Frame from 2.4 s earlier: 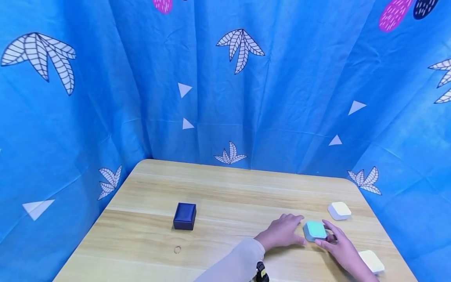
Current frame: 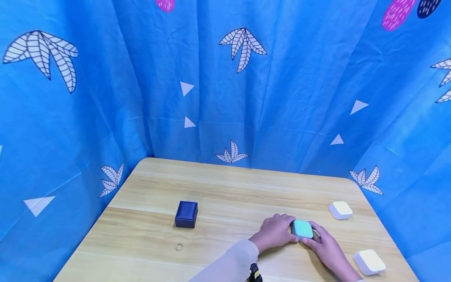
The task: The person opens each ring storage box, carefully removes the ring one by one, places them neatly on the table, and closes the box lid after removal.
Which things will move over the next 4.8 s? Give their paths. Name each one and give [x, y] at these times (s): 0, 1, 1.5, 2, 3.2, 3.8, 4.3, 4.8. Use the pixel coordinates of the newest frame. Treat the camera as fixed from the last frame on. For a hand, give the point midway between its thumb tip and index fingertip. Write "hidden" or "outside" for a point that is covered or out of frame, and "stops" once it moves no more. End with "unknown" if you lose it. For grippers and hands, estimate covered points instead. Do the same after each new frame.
turquoise ring box: [302, 230] [286, 227] [277, 226] [270, 226] [249, 221] [238, 218] [232, 216] [231, 216]
left hand: [297, 231] [279, 229] [270, 226] [263, 228] [242, 222] [231, 219] [225, 217] [225, 217]
right hand: [302, 232] [286, 228] [278, 225] [270, 226] [248, 222] [237, 221] [231, 219] [230, 217]

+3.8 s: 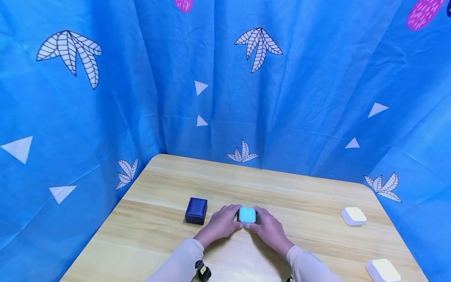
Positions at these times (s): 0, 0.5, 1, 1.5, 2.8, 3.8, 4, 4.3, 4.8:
turquoise ring box: [247, 216] [241, 214] [240, 214] [239, 212] [237, 211] [236, 213] stops
left hand: [240, 217] [234, 214] [234, 214] [230, 211] [229, 213] stops
right hand: [246, 219] [240, 217] [239, 215] [242, 216] [237, 215] stops

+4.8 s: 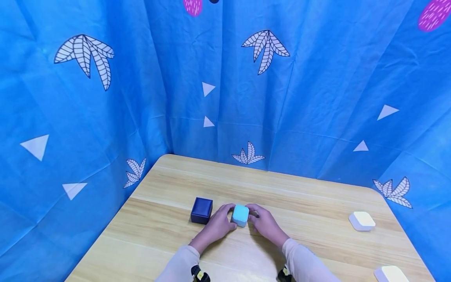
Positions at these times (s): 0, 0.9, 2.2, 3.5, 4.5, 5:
right hand: [243, 213] [242, 213] [237, 215] [240, 205] [243, 201] [245, 213]

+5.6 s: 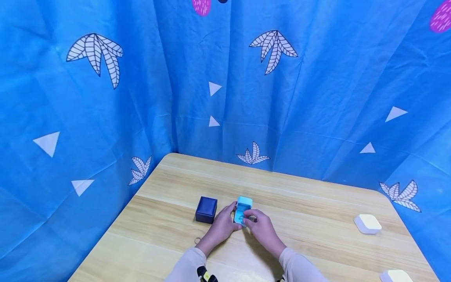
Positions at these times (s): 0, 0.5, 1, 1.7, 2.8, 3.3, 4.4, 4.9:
thin metal ring: [241, 219] [241, 218] [241, 219] [242, 218] [244, 215] [244, 223] [236, 247] [236, 248]
right hand: [240, 218] [240, 220] [240, 220] [240, 219] [242, 215] [241, 221] [233, 246] [233, 247]

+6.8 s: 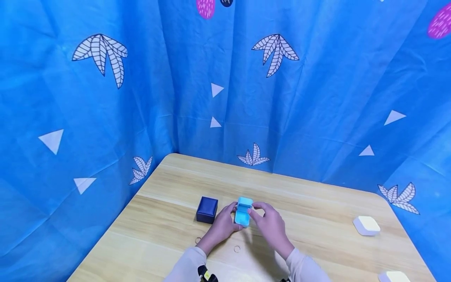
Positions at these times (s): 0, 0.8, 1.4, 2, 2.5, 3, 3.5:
right hand: [247, 208] [246, 199] [245, 201] [244, 203] [243, 206] [243, 208] [242, 216]

